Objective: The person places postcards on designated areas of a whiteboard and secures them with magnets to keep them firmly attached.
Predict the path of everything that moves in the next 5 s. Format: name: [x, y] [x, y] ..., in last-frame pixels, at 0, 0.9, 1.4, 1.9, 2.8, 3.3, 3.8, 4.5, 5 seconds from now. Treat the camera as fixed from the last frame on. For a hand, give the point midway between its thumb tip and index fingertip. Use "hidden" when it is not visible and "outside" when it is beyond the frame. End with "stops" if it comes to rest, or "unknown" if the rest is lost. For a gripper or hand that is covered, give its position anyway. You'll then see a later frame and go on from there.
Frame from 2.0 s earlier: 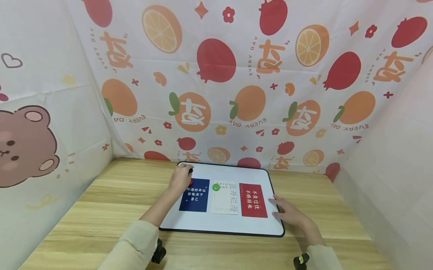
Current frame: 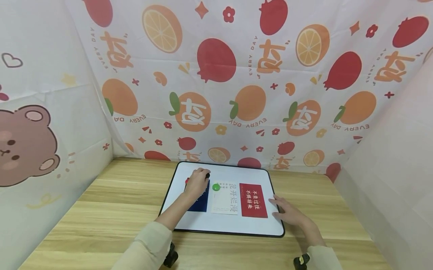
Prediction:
black round magnet: [208, 175] [213, 177] [218, 178] [220, 179] [229, 182] [233, 185] [237, 187] [240, 191] [245, 194]
left hand: [197, 177] [204, 178] [208, 179] [211, 179] [220, 183] [224, 186] [227, 188] [230, 192] [235, 197]

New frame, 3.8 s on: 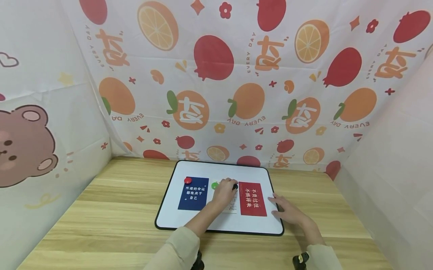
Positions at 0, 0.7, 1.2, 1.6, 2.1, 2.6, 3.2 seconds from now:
black round magnet: [235, 186] [239, 190] [244, 193] [245, 196] stops
left hand: [226, 187] [229, 191] [233, 196] [236, 198] stops

